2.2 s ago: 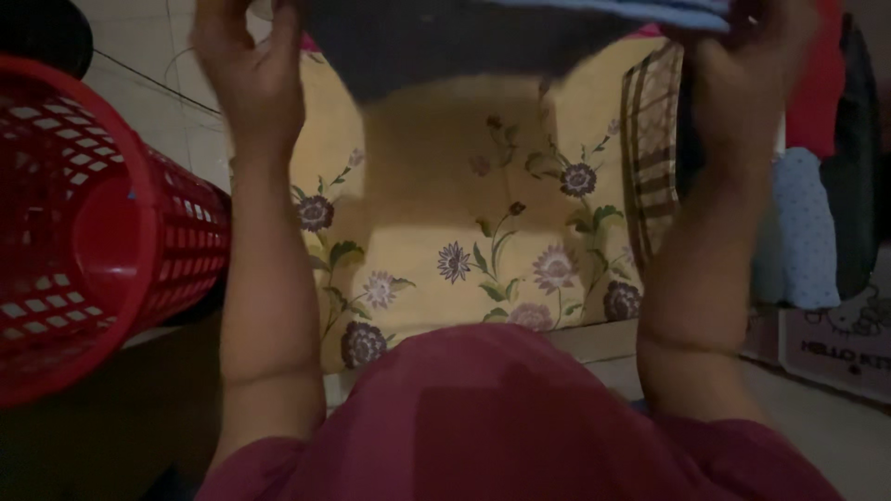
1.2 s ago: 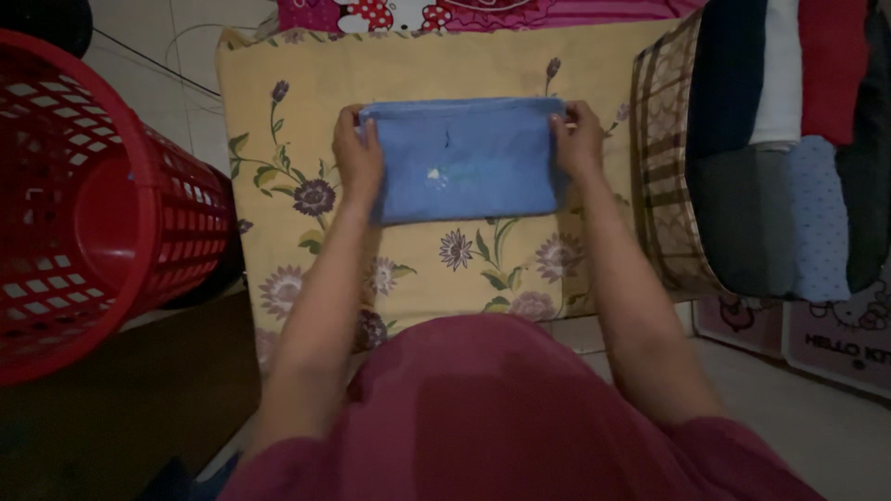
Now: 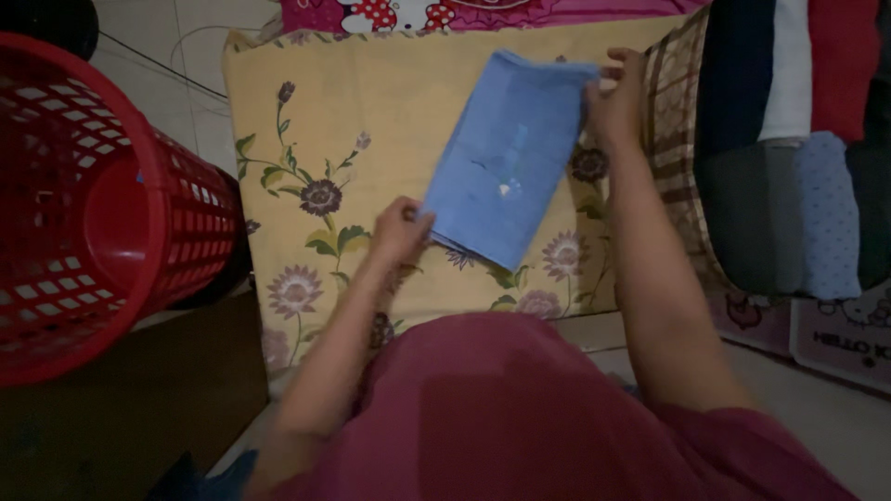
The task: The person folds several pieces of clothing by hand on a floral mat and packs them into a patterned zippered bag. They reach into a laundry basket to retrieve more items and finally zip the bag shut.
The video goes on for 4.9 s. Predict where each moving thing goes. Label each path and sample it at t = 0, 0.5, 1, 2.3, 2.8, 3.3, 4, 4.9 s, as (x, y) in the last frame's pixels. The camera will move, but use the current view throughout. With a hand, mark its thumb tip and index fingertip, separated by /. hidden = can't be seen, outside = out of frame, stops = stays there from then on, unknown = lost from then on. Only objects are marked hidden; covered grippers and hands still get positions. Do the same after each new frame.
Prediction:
light blue hand towel: (504, 157) (508, 158) (507, 160) (513, 148) (517, 135) (524, 134) (509, 145) (506, 193)
left hand: (428, 210)/(418, 204) (439, 242)/(452, 229) (432, 247)/(446, 225) (453, 218)/(465, 197) (464, 175)/(470, 158) (472, 164)/(480, 146) (466, 204)/(483, 178) (463, 257)/(471, 229)
right hand: (584, 91)/(608, 61) (500, 277)/(501, 252) (515, 267)/(513, 251) (514, 244)/(517, 224) (539, 197)/(539, 188) (539, 186)/(540, 175) (535, 220)/(536, 191) (534, 253)/(524, 222)

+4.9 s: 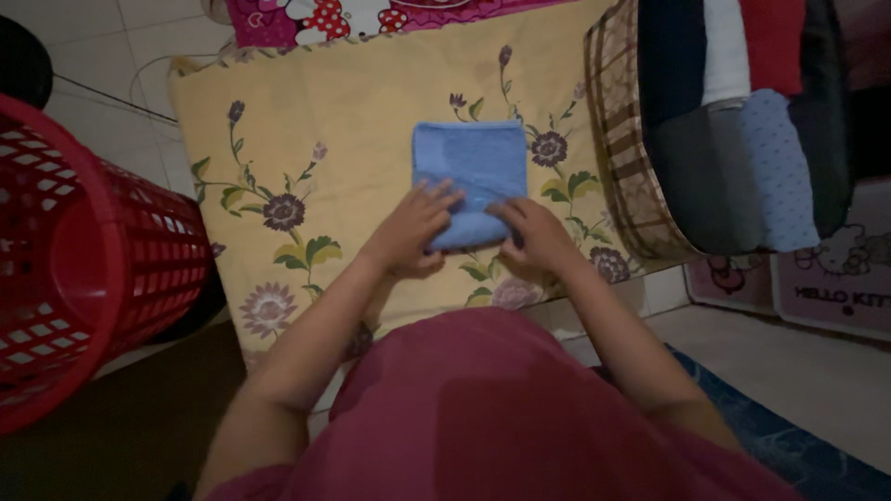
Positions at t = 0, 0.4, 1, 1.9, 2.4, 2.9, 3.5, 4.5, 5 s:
light blue hand towel: (471, 181) (469, 187) (464, 172) (468, 165) (467, 153) (471, 145) (482, 136) (563, 50) outside
left hand: (437, 251)/(440, 222) (435, 256)/(442, 227) (433, 206)/(421, 194) (471, 215)/(451, 180) (469, 180)/(453, 155) (467, 132)/(455, 136) (467, 125)/(462, 116) (552, 62)/(552, 71) (818, 24)/outside
right hand: (507, 238)/(493, 208) (507, 255)/(494, 226) (511, 187)/(513, 183) (502, 176)/(518, 168) (474, 202)/(468, 168) (481, 153)/(479, 133) (474, 116)/(476, 109) (568, 95)/(598, 60) (887, 9)/outside

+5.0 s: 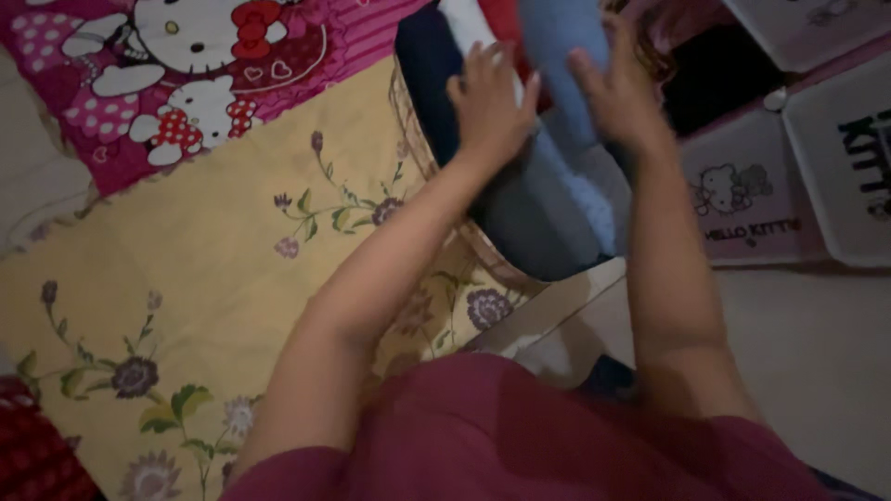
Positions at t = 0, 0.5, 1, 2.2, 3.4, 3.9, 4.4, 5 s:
light blue hand towel: (564, 56) (590, 37) outside (561, 8) (590, 83) stops
left hand: (536, 80)/(515, 52) (561, 115)/(560, 73) (561, 119)/(558, 75) (560, 123)/(560, 76) (519, 140)/(517, 124) (222, 300)/(223, 290) outside (38, 393)/(35, 399)
right hand: (571, 62)/(597, 21) (601, 37)/(604, 28) (605, 27)/outside (571, 52)/(574, 3) (516, 62)/outside (312, 229)/(305, 201) outside outside

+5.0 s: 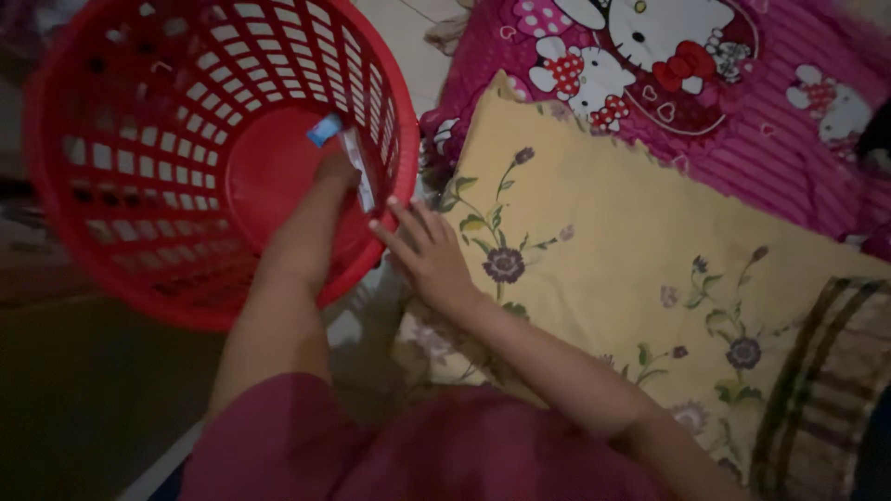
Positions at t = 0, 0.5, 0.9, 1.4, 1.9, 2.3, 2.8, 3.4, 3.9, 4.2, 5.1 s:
long white toothbrush packet: (358, 167) (357, 158) (349, 161) (345, 137) (361, 131) (624, 331) (871, 470) outside outside (888, 471) (837, 463)
small blue sachet: (324, 131) (324, 131) (324, 131) (329, 133) (407, 175) (535, 245) (757, 398) outside (885, 479) (881, 479) (869, 458)
left hand: (361, 162)/(347, 159) (371, 176)/(351, 167) (359, 157)/(336, 130) (344, 159)/(326, 147) (349, 116)/(329, 107) (577, 298)/(546, 294) (752, 421)/(753, 410) outside (881, 495)/outside outside (888, 494)/outside
right hand: (390, 255)/(374, 222) (398, 255)/(378, 218) (410, 266)/(386, 220) (399, 254)/(381, 209) (474, 294)/(480, 258) (623, 382)/(647, 342) (832, 488)/(846, 466) outside outside outside outside

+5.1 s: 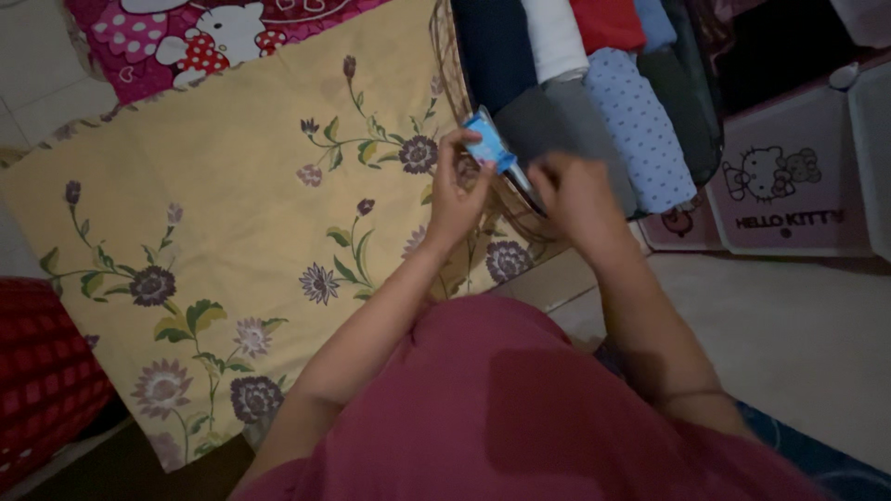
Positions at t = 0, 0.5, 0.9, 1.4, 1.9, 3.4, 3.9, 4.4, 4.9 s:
plaid patterned zippered bag: (582, 114) (582, 114) (582, 114) (582, 114) (572, 79) (306, 147) (283, 162) (262, 163) (266, 159)
small blue sachet: (487, 142) (520, 89) (484, 42) (309, 284) stops
left hand: (492, 163)/(477, 135) (499, 114)/(465, 91) (478, 68)/(469, 71) (483, 63)/(470, 71) (488, 67)/(481, 89) (333, 265)/(345, 310) (314, 275)/(350, 296) (8, 142)/(43, 166) (30, 69)/(33, 53)
right hand: (530, 177)/(531, 170) (520, 96)/(533, 88) (485, 57)/(500, 43) (510, 50)/(510, 38) (690, 15)/(707, 7) unknown

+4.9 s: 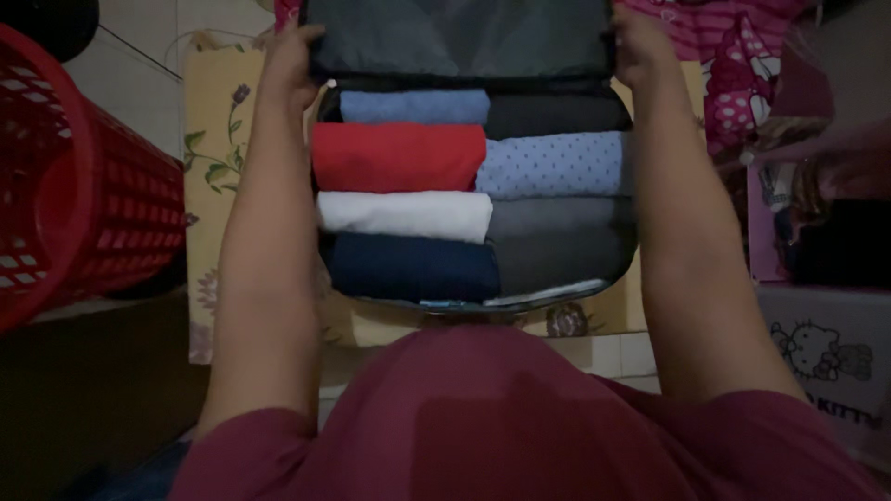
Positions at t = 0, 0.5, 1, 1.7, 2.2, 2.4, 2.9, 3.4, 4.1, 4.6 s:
plaid patterned zippered bag: (473, 181) (473, 178) (482, 202) (489, 210) (487, 202) (485, 198) (486, 186) (480, 186) (480, 188) (484, 195)
left hand: (315, 27)/(320, 15) (287, 89)/(294, 74) (298, 181)/(319, 156) (351, 220)/(332, 177) (589, 186)/(574, 93) (636, 195)/(618, 90) (648, 209)/(657, 113) (657, 233)/(669, 167) (649, 207)/(651, 177) (666, 234)/(663, 149)
right hand: (605, 14)/(593, 2) (671, 87)/(667, 67) (671, 171)/(662, 156) (642, 193)/(631, 196) (666, 175)/(660, 165) (675, 151)/(652, 130) (654, 154)/(636, 135) (648, 101)/(636, 82) (650, 93)/(646, 89) (669, 180)/(669, 174)

